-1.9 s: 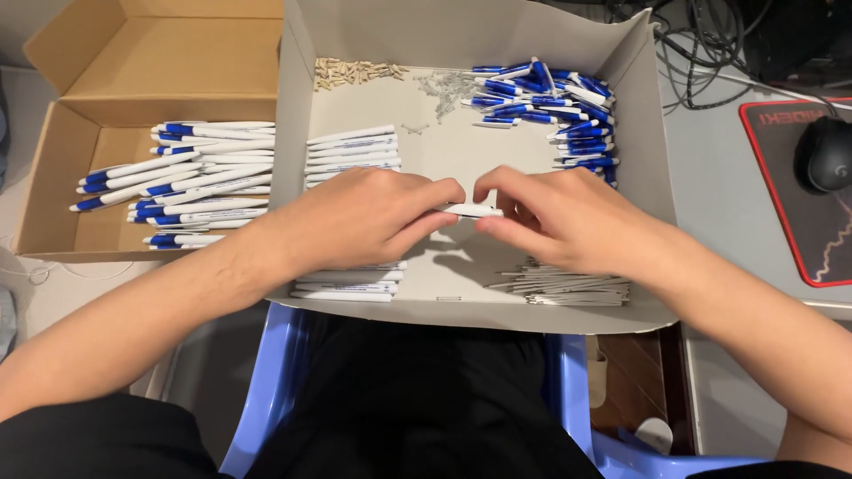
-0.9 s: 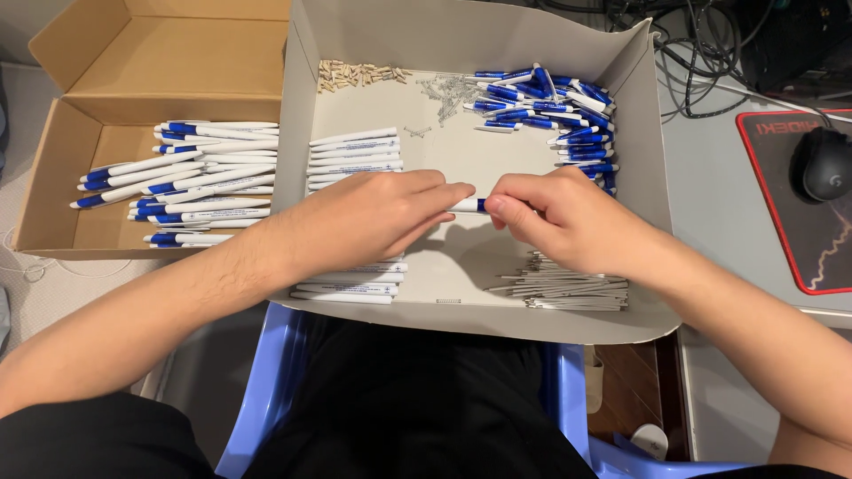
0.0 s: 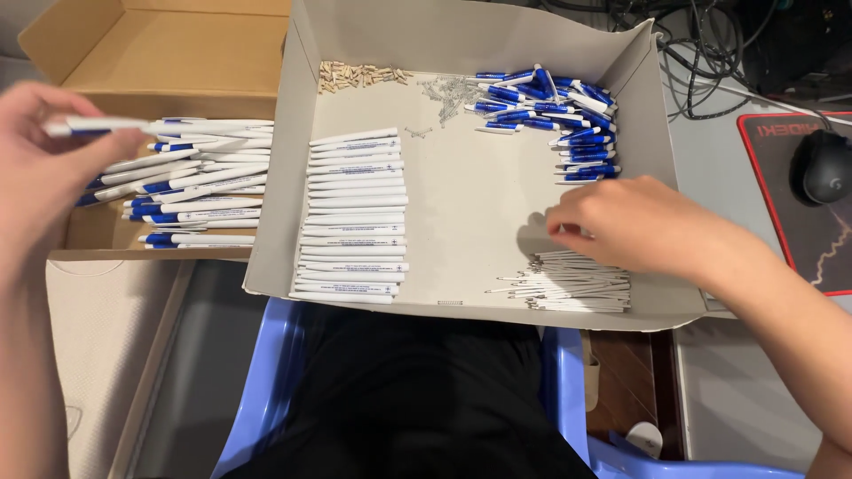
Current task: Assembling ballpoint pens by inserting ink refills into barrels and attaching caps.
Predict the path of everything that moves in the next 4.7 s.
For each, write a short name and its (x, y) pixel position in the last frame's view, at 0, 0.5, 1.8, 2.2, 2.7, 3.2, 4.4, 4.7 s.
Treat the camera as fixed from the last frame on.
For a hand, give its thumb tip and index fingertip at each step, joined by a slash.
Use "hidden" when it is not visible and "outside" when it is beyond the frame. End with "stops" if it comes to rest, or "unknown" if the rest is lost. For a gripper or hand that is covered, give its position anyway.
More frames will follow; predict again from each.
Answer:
white ballpoint pen with blue cap: (122, 125) (184, 155) hidden hidden (202, 165) stops
thin white ink refill: hidden hidden (548, 248) (550, 229) (551, 205) (548, 205) (556, 174) (555, 173)
small metal spring: hidden hidden hidden hidden (486, 179) (489, 175) (506, 182) (502, 173)
left hand: (144, 135)/(94, 114) (171, 166)/(148, 161) (407, 119)/(409, 136) (441, 138)/(453, 136) (469, 167)/(474, 180) (470, 168)/(475, 175) (499, 189)/(495, 187) (488, 171)/(479, 177)
right hand: (564, 232)/(570, 249) (574, 243)/(586, 260) (557, 254)/(560, 256) (556, 237)/(551, 235) (558, 215)/(555, 209) (557, 212)/(545, 208) (527, 178)/(510, 189) (523, 173)/(517, 200)

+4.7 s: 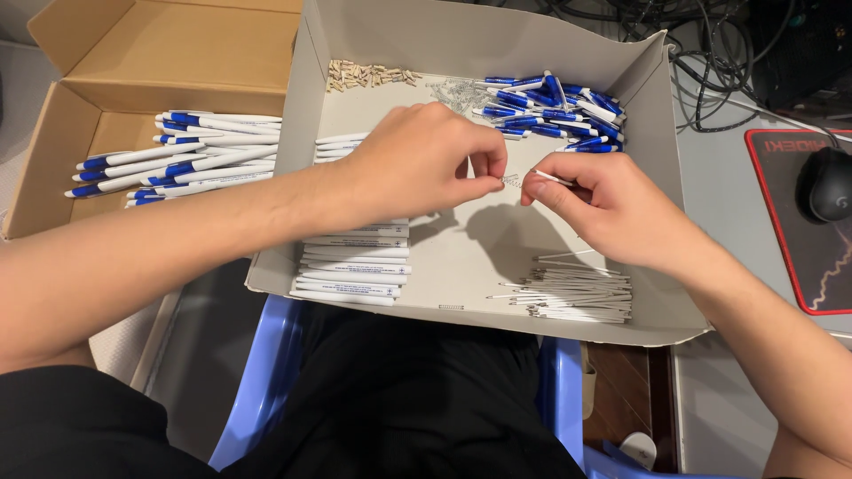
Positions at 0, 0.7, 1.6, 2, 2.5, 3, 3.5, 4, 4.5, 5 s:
thin white ink refill: (564, 184) (581, 169) (584, 188) (581, 191) (584, 180) (577, 195) (566, 189) (555, 182) (537, 202) (532, 203)
small metal spring: (511, 181) (526, 176) (525, 178) (529, 169) (534, 170) (531, 190) (507, 159) (471, 176) (478, 191) (483, 200)
left hand: (498, 178)/(488, 184) (514, 186)/(519, 206) (514, 182)/(505, 185) (508, 159)/(490, 166) (526, 201)/(511, 185) (528, 191)/(541, 194) (488, 172)/(484, 178) (452, 178)/(443, 189) (458, 188)/(455, 202) (463, 197)/(456, 211)
right hand: (533, 182)/(525, 208) (535, 186)/(550, 186) (527, 200)/(530, 194) (545, 176)/(537, 213) (548, 173)/(540, 197) (536, 191)/(528, 217) (519, 201)/(515, 216) (524, 184)/(505, 154) (528, 201)/(499, 203) (527, 201)/(498, 204)

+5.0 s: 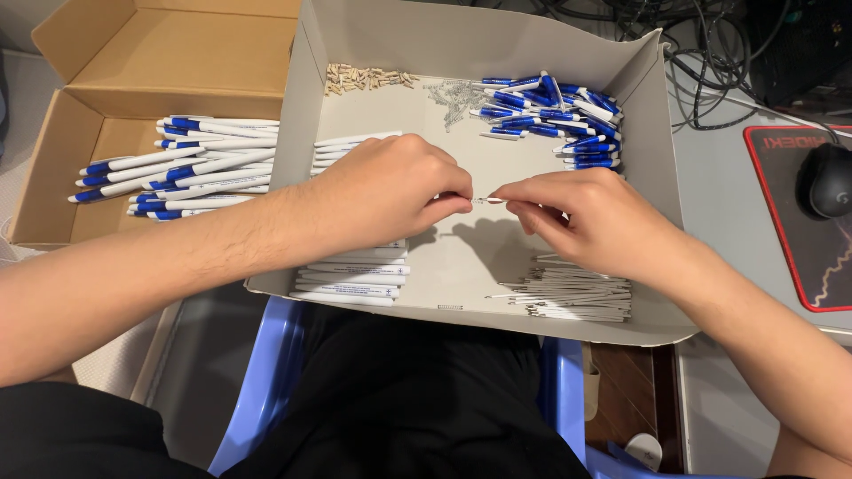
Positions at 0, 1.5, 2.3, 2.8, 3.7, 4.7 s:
thin white ink refill: (528, 204) (539, 195) (542, 190) (541, 192) (480, 217) hidden
small metal spring: (479, 201) (498, 192) (501, 189) (501, 190) (472, 217) hidden
white pen barrel: hidden (357, 139) (369, 118) (419, 209) (418, 226) (427, 211)
left hand: (459, 198)/(453, 212) (348, 114)/(356, 128) (369, 123)/(368, 114) (417, 215)/(422, 205) (422, 232)/(427, 228) (426, 217)/(432, 204)
right hand: (524, 201)/(495, 204) (521, 198)/(525, 206) (518, 191)/(517, 195) (515, 191)/(506, 190) (496, 218)/(475, 212) (517, 187)/(499, 171)

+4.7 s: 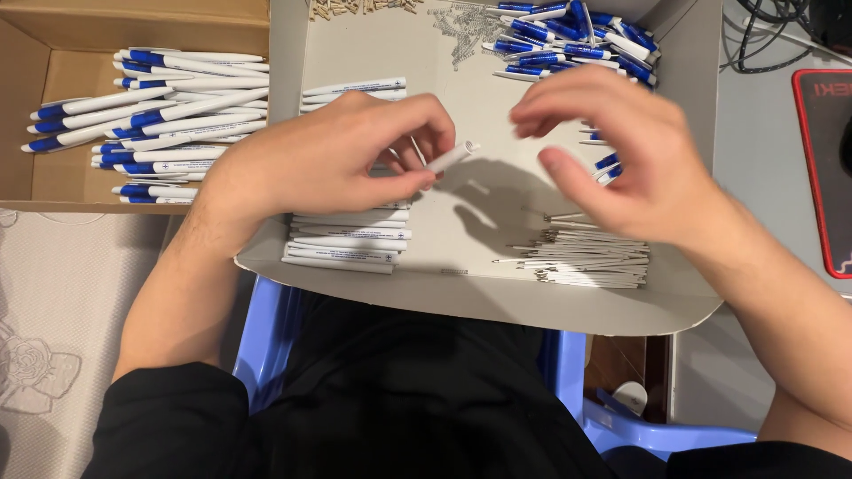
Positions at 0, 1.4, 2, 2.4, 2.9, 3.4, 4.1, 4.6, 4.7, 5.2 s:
white pen barrel: (433, 169) (413, 154) (428, 151) (459, 176) (486, 181) (507, 147) stops
blue pen cap with white clip: hidden (593, 148) (521, 161) (494, 219) (501, 208) (514, 174) stops
left hand: (432, 176)/(438, 161) (417, 163)/(446, 110) (436, 173)/(439, 148) (457, 194)/(463, 171) (455, 196)/(467, 138) (352, 1)/(356, 7) (372, 7)/(383, 9) (377, 10)/(392, 7) (383, 13)/(393, 14) (372, 3)/(393, 19)
right hand: (542, 143)/(521, 121) (591, 152)/(593, 152) (519, 183)/(505, 166) (497, 234)/(476, 225) (507, 225)/(486, 209) (518, 188)/(507, 174) stops

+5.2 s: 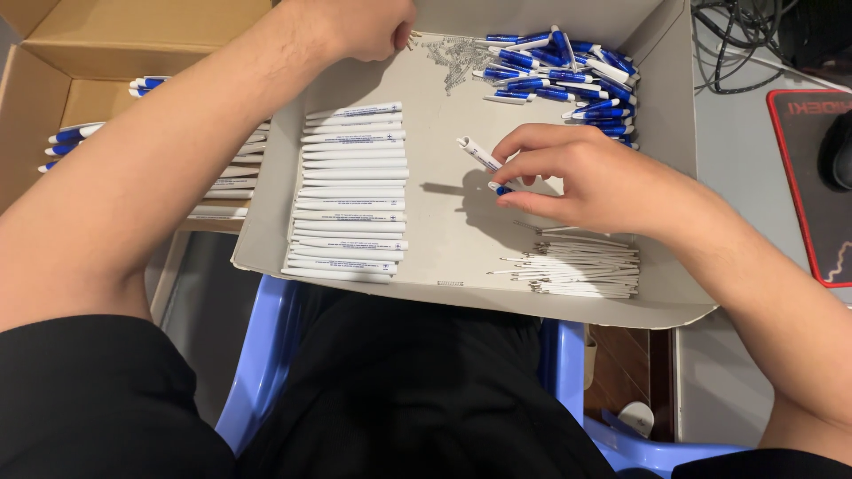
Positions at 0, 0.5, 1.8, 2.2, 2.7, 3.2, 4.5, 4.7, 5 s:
white pen barrel: (495, 165) (495, 166) hidden (507, 137) (507, 138) hidden (496, 96) (494, 89) (444, 103)
blue pen cap with white clip: (502, 190) (503, 192) (514, 168) (511, 175) (511, 176) (512, 173) (520, 160) (526, 155) (559, 126)
small beige plastic pen insert: hidden (404, 42) (510, 158) (510, 162) (514, 165) (510, 161) (523, 149) hidden hidden
left hand: (373, 36)/(392, 49) (366, 36)/(386, 54) (496, 155)/(506, 164) (503, 150)/(500, 162) (507, 158)/(511, 176) (499, 148)/(502, 150) (502, 95)/(493, 55) (501, 74)/(496, 56) (463, 117)/(495, 58)
right hand: (506, 202)/(496, 189) (506, 203)/(496, 190) (506, 173)/(495, 157) (501, 181)/(503, 175) (502, 180)/(500, 171) (505, 178)/(502, 174) (514, 167)/(507, 156) (518, 150)/(517, 146) (534, 130)/(536, 122)

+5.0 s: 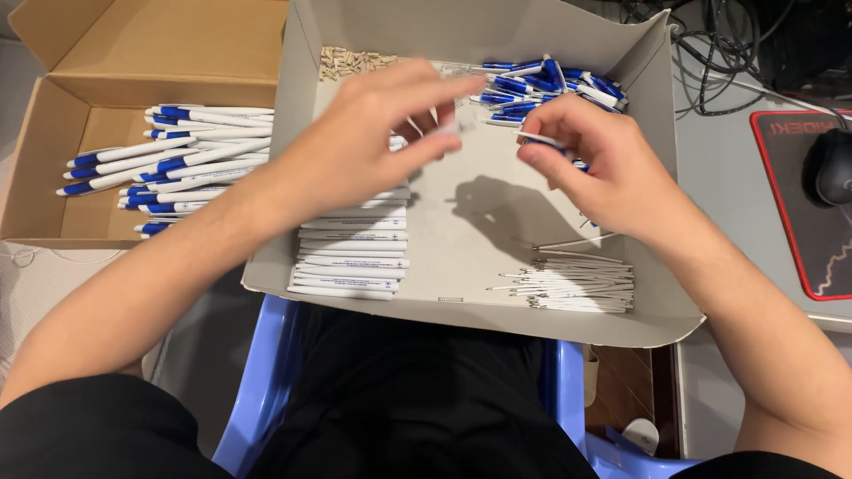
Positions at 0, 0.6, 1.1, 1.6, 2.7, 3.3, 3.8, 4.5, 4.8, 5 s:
white pen barrel: (442, 128) (436, 166) (431, 179) (430, 181) (431, 181) (427, 170) (431, 178) (428, 173) (427, 179) (427, 181)
blue pen cap with white clip: (550, 148) (516, 162) (508, 173) (505, 186) (500, 187) (502, 167) (500, 180) (495, 174) (494, 181) (496, 185)
left hand: (459, 140)/(488, 87) (461, 176)/(466, 170) (464, 189)/(469, 179) (462, 195)/(471, 183) (465, 197)/(463, 185) (466, 177)/(456, 181) (473, 188)/(479, 181) (464, 179)/(463, 179) (464, 188)/(470, 181) (469, 207)/(471, 181)
right hand: (527, 151)/(528, 144) (515, 169)/(500, 161) (506, 182)/(483, 165) (504, 199)/(499, 179) (495, 190)/(491, 177) (502, 175)/(496, 165) (500, 170)/(492, 193) (501, 187)/(492, 172) (503, 180)/(495, 191) (505, 176)/(506, 212)

